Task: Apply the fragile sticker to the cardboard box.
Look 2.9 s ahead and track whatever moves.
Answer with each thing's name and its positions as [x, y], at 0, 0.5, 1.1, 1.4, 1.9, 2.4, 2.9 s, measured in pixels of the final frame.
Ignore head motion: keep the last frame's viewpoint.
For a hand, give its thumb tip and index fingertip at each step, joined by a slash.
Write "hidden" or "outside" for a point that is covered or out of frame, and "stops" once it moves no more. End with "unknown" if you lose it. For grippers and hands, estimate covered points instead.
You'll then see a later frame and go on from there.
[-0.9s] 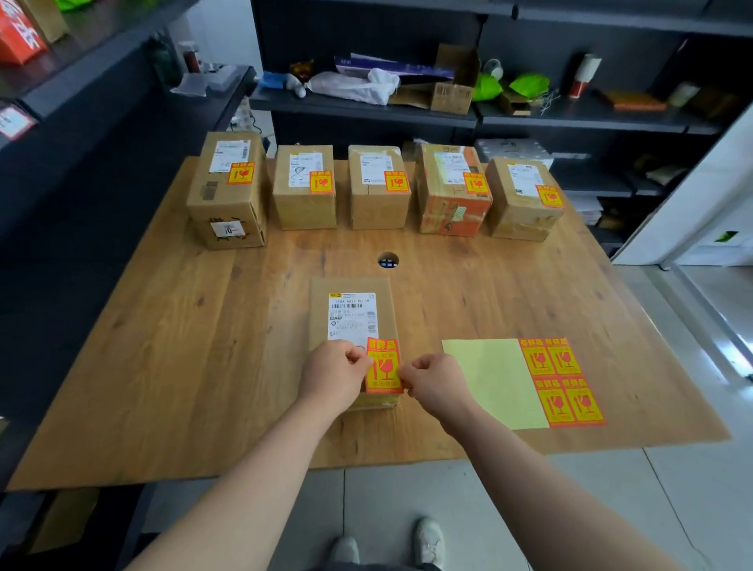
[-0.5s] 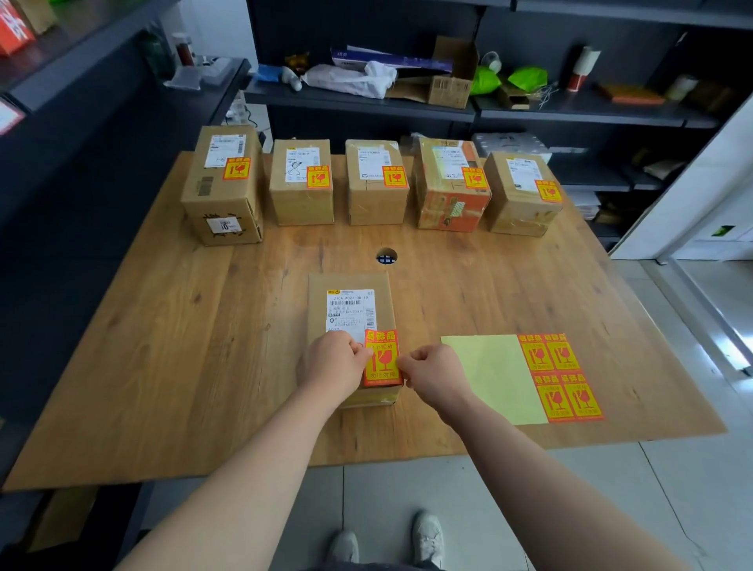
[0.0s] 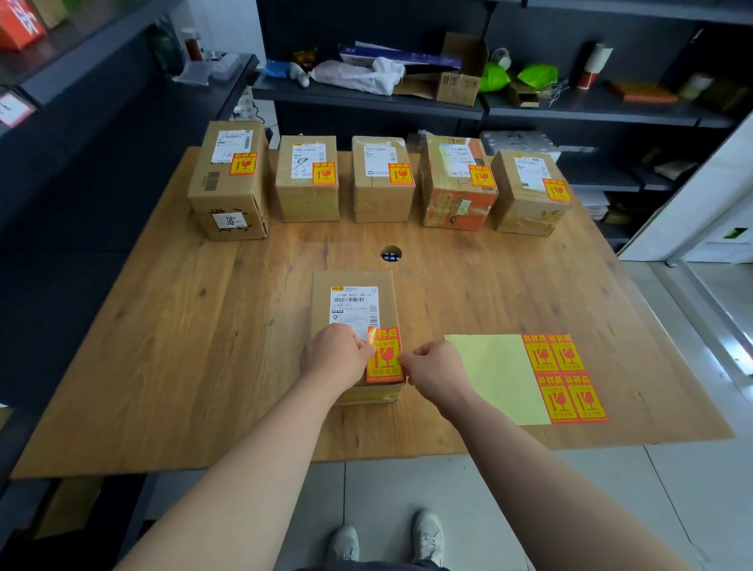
red and yellow fragile sticker: [384, 356] [384, 355] [384, 355] [384, 356] [383, 355] [384, 354] [351, 261]
cardboard box with white shipping label: [356, 331] [356, 331] [356, 331] [356, 331] [356, 331] [354, 333] [326, 243]
left hand: [370, 341]/[357, 362] [370, 341]/[358, 359] [372, 355]/[373, 331] [373, 356]/[369, 320] [368, 362]/[364, 324] [340, 353]/[315, 339] [304, 261]/[281, 243]
right hand: [400, 352]/[403, 372] [395, 353]/[406, 376] [392, 354]/[392, 331] [394, 357]/[392, 322] [396, 361]/[399, 325] [393, 345]/[391, 346] [359, 252]/[358, 268]

